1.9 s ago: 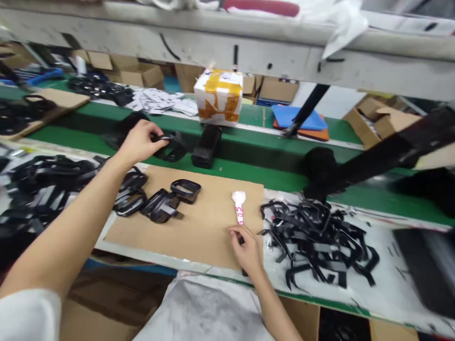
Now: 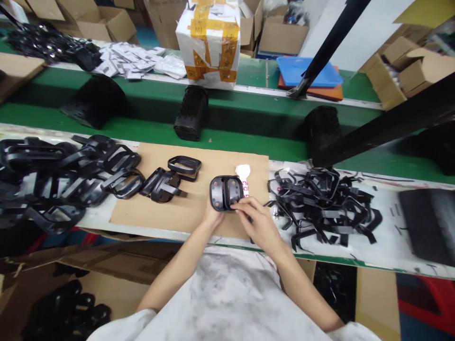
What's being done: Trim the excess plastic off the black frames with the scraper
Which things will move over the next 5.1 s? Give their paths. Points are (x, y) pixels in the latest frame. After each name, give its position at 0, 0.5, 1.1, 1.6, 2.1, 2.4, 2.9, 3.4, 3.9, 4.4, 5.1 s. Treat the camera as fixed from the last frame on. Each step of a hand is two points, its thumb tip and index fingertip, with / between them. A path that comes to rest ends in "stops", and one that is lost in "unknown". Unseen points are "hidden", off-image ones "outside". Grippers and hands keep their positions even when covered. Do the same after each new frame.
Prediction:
black plastic frame: (226, 193) (231, 195) (231, 200) (231, 205) (239, 209) (234, 206) (228, 202) (228, 204) (229, 204) (232, 210) (250, 217)
black U-shaped plastic handle: (227, 194) (225, 196) (224, 200) (222, 205) (223, 206) (222, 203) (219, 203) (218, 205) (222, 205) (225, 212) (230, 215)
left hand: (224, 185)/(226, 186) (225, 186)/(225, 185) (225, 190)/(226, 190) (225, 190)/(226, 189) (222, 189)/(229, 188) (216, 186)/(224, 186) (215, 182)/(224, 183) (217, 187)/(222, 190) (217, 189)/(223, 192) (227, 193)/(228, 197) (230, 192)/(233, 208)
right hand: (241, 210)/(231, 208) (242, 215)/(227, 210) (238, 220)/(231, 220) (236, 222)/(226, 224) (246, 219)/(242, 215) (243, 222)/(235, 223) (248, 222)/(240, 222) (240, 227)/(235, 226) (237, 228)/(230, 230) (237, 228)/(234, 230) (241, 223)/(245, 188)

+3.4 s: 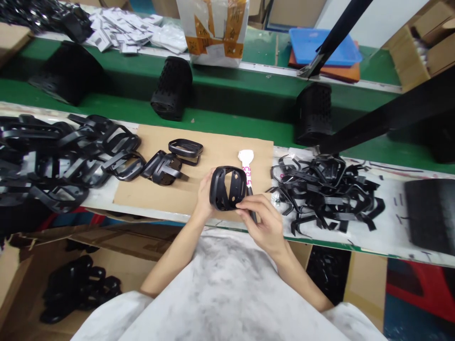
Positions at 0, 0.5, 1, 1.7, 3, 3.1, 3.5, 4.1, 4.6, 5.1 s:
white-wrapped hammer-like tool with black grip: (249, 182) (249, 182) (249, 182) (249, 182) (249, 182) (249, 182) (247, 178) (258, 205) (247, 198) hidden
black plastic frame: (229, 189) (231, 189) (233, 194) (252, 201) (238, 188) (229, 180) (229, 185) (236, 169) stops
black U-shaped plastic handle: (220, 189) (223, 189) (226, 196) (232, 199) (223, 179) (213, 174) (217, 181) (225, 166) stops
left hand: (219, 171)/(223, 174) (219, 172)/(225, 177) (228, 177)/(230, 181) (232, 176)/(235, 192) unknown
right hand: (241, 210)/(236, 208) (238, 211)/(231, 212) (238, 211)/(235, 213) (243, 206)/(248, 172) (225, 201)/(229, 164) (226, 199)/(235, 161) (246, 201)/(247, 182) (257, 211)/(252, 200) (249, 211)/(246, 199) unknown

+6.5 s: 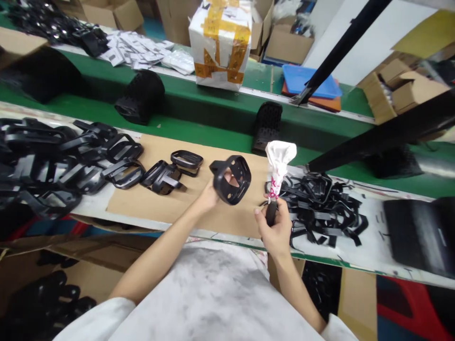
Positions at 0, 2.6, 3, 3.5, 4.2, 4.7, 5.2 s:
white-wrapped hammer-like tool with black grip: (274, 188) (261, 201) (250, 211) (249, 211) (256, 208) (255, 204) (242, 205)
black plastic frame: (233, 179) (238, 182) (238, 182) (238, 182) (239, 181) (237, 182) (236, 215)
black U-shaped plastic handle: (217, 169) (227, 179) (228, 180) (227, 179) (228, 179) (225, 178) (207, 204)
left hand: (232, 172)/(238, 176) (222, 183)/(226, 169) (222, 183)/(225, 169) (222, 182)/(226, 170) (222, 182)/(225, 170) (223, 179)/(227, 170) (236, 184)/(231, 192)
right hand: (257, 208)/(265, 198) (260, 211)/(253, 212) (252, 220)/(244, 220) (250, 219)/(244, 219) (255, 217)/(248, 219) (254, 216)/(251, 208) (250, 211)/(246, 193)

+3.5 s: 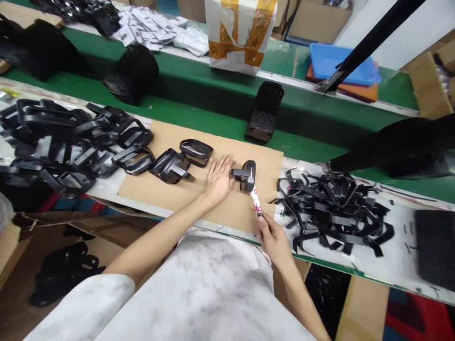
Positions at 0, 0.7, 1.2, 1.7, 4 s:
white-wrapped hammer-like tool with black grip: (258, 208) (266, 205) (265, 201) (255, 201) (255, 201)
black plastic frame: (248, 176) (248, 175) (247, 177) (245, 212) (78, 151)
black U-shaped plastic handle: (237, 172) (237, 172) (235, 171) (214, 198) (58, 155)
left hand: (231, 175)/(235, 162) (231, 175)/(235, 162) (232, 172)/(237, 162) (247, 179)/(240, 187) (75, 152)/(75, 142)
right hand: (259, 217)/(251, 215) (265, 215)/(256, 216) (263, 214)/(259, 204) (260, 209)/(257, 190) (240, 204)/(238, 203)

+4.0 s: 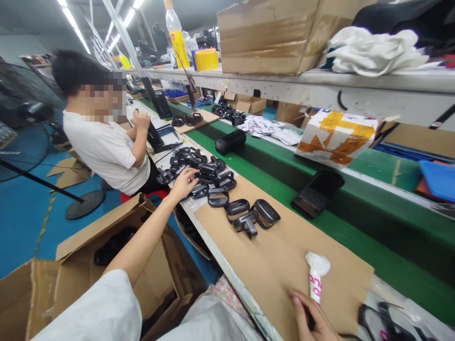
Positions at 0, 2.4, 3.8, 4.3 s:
black plastic frame: (218, 197) (267, 289) (303, 298) (313, 312)
black U-shaped plastic handle: hidden (364, 327) (303, 288) (307, 297)
left hand: (198, 178)/(200, 173) (276, 276)/(280, 286) (296, 273)/(295, 277) (303, 274)/(301, 282)
right hand: (295, 298)/(290, 294) (361, 323)/(348, 316) (332, 285)/(332, 287) (343, 297)/(349, 305)

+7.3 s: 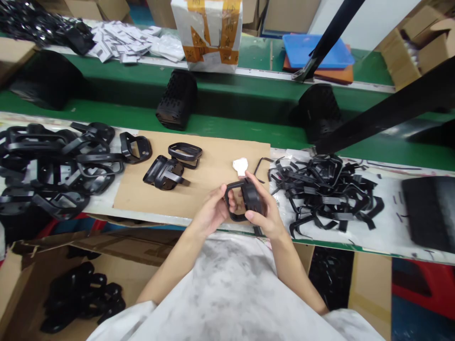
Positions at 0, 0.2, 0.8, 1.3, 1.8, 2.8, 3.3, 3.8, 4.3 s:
white-wrapped hammer-like tool with black grip: (242, 174) (242, 174) (242, 174) (247, 183) (257, 199) (252, 198) (259, 197) (271, 178) (266, 178)
black plastic frame: (252, 200) (253, 193) (224, 189) (225, 204) (236, 173) (237, 170) (238, 170) (238, 180) (237, 175)
black U-shaped plastic handle: (229, 199) (234, 188) (221, 194) (214, 198) (225, 170) (226, 168) (227, 168) (222, 167) (215, 166)
left hand: (226, 184)/(230, 198) (237, 199)/(237, 197) unknown
right hand: (243, 215)/(246, 173) (237, 209)/(254, 167) (222, 208)/(233, 167) (251, 205)/(247, 190) (257, 209)/(252, 199) (252, 210)/(250, 200) (255, 209)/(254, 198) (252, 200)/(261, 189) (246, 199)/(247, 193)

